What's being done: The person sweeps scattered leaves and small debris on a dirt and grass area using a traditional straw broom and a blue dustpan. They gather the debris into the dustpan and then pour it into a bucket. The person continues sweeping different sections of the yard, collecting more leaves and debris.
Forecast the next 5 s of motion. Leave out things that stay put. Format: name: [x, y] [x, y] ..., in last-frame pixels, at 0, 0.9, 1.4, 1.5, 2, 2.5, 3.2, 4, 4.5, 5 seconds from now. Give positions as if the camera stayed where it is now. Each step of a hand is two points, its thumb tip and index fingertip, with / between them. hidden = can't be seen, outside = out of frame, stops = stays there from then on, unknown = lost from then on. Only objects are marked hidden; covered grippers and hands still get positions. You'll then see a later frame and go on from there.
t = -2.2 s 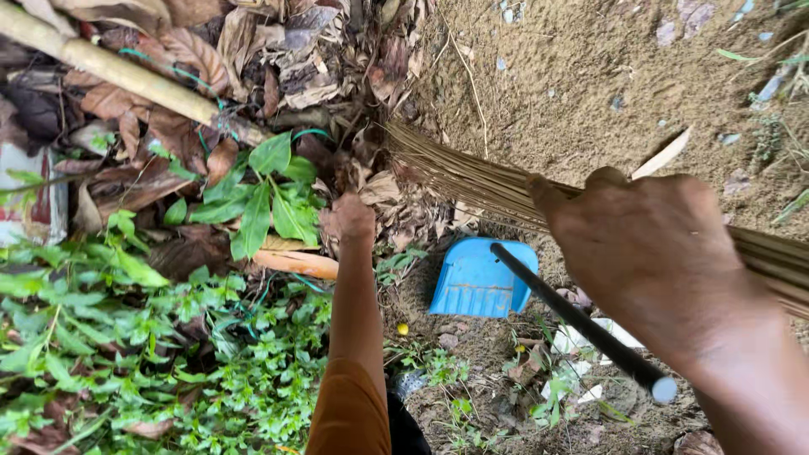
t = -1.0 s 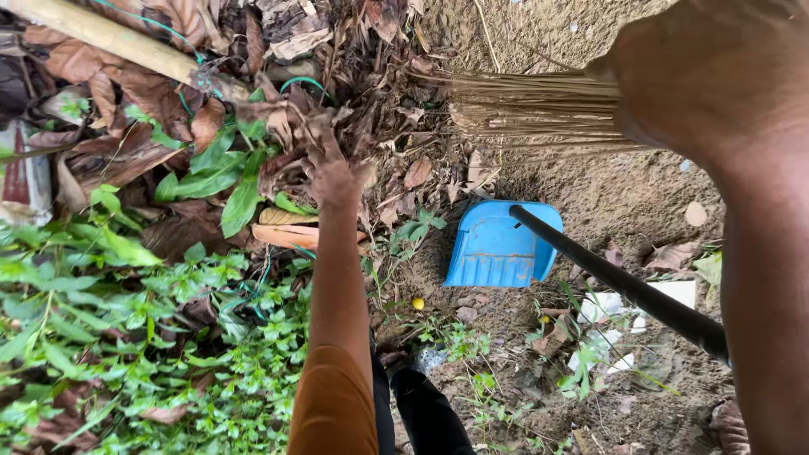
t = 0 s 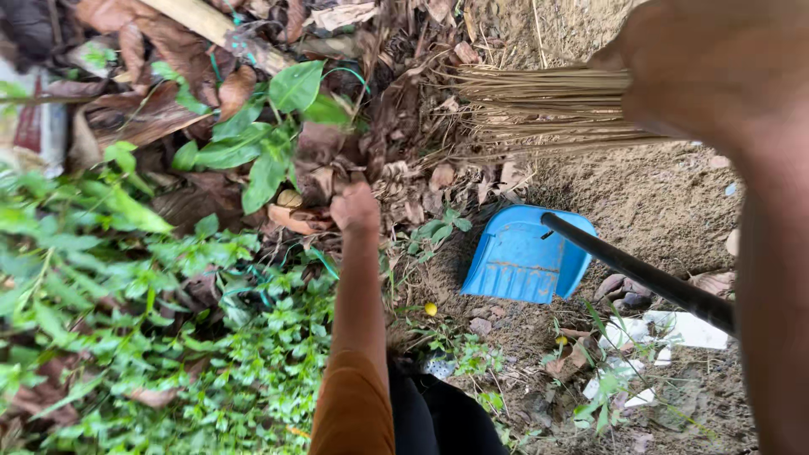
straw broom: [600, 104] [285, 422] outside outside outside outside outside [631, 206] outside [334, 417]
bamboo pole: [209, 23] [209, 23] [209, 23] [209, 23] [209, 23] [209, 23] [150, 39] outside outside outside
clump of dry brown leaves: [341, 162] [229, 212] outside outside outside outside hidden hidden hidden hidden
green string: outside outside outside outside outside outside [163, 186] [44, 248] outside [81, 382]
left hand: [362, 195]/[351, 175] [170, 289]/[139, 282] outside outside [219, 153]/[161, 147] [308, 109]/[272, 111] [295, 105]/[273, 120] outside outside outside
right hand: [652, 91]/[663, 97] outside/[378, 363] outside outside outside outside outside [480, 150]/[467, 131] [662, 269]/[638, 198] [259, 440]/[234, 393]

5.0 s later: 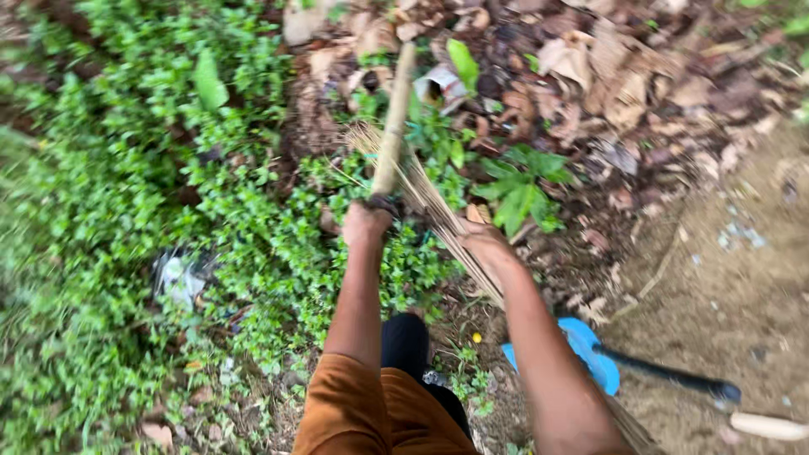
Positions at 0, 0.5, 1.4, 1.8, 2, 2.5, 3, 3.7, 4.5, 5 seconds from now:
straw broom: [480, 265] [395, 218] [383, 208] [447, 189] [587, 297] outside outside outside outside outside
blue dustpan with black handle: [582, 354] [582, 354] [582, 354] [582, 354] [582, 354] [582, 354] [554, 351] [550, 255] [564, 174] [557, 181]
bamboo pole: [394, 126] [278, 92] [158, 149] [158, 149] [158, 149] hidden hidden hidden hidden hidden
green string: [348, 177] [287, 128] [306, 84] stops
left hand: [383, 209]/[364, 207] [265, 221]/[242, 201] [342, 146]/[326, 133] [426, 140]/[399, 111] [492, 184]/[473, 165] [615, 295]/[596, 267] [687, 367]/[692, 356] [623, 180]/[615, 186] [633, 189]/[614, 193] [574, 191]/[566, 193]
right hand: [457, 240]/[460, 221] [375, 205]/[369, 177] [356, 211]/[384, 174] [482, 329]/[509, 280] [588, 360]/[613, 326] outside outside outside outside outside

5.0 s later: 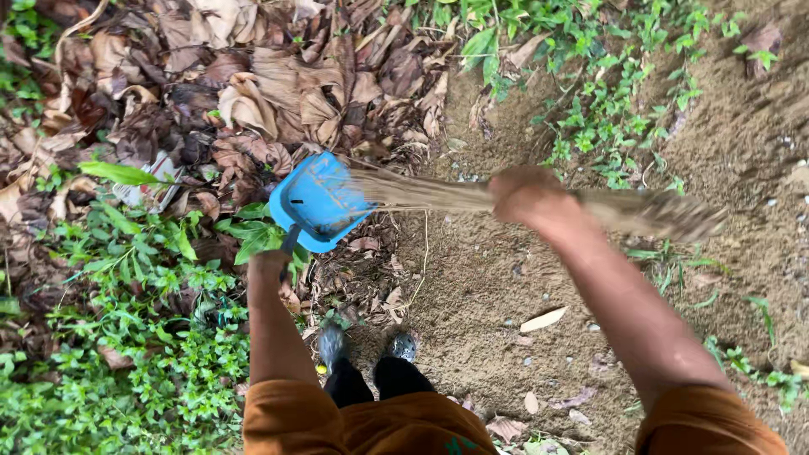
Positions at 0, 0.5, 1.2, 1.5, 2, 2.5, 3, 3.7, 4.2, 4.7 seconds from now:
straw broom: [518, 200] [383, 165] [433, 79] [351, 158] [414, 97] [359, 184] [419, 144] [323, 197] [388, 106] [333, 173]
blue dustpan with black handle: [321, 202] [292, 223] [265, 213] [267, 217] [263, 213] [268, 218] [234, 236] [242, 225] stops
large crumpled tan leaf: [319, 116] [319, 116] [319, 116] [319, 116] [319, 116] [314, 130] [246, 103] [258, 154] [255, 174] [258, 172]
left hand: [283, 250]/[282, 252] [226, 271]/[229, 270] [226, 268]/[225, 274] [228, 271]/[224, 284] [213, 260]/[208, 281] [184, 271]/[193, 272] [200, 280]/[205, 276] [204, 280]/[211, 280] [217, 264]/[223, 268] [200, 283]/[207, 287]
right hand: [501, 208]/[496, 201] [387, 163]/[392, 166] [431, 91]/[439, 94] [358, 173]/[361, 165] [416, 122]/[423, 110] [372, 182]/[369, 188] [427, 161]/[426, 152] [343, 204]/[331, 199] [409, 132]/[399, 110] [344, 181]/[349, 182]

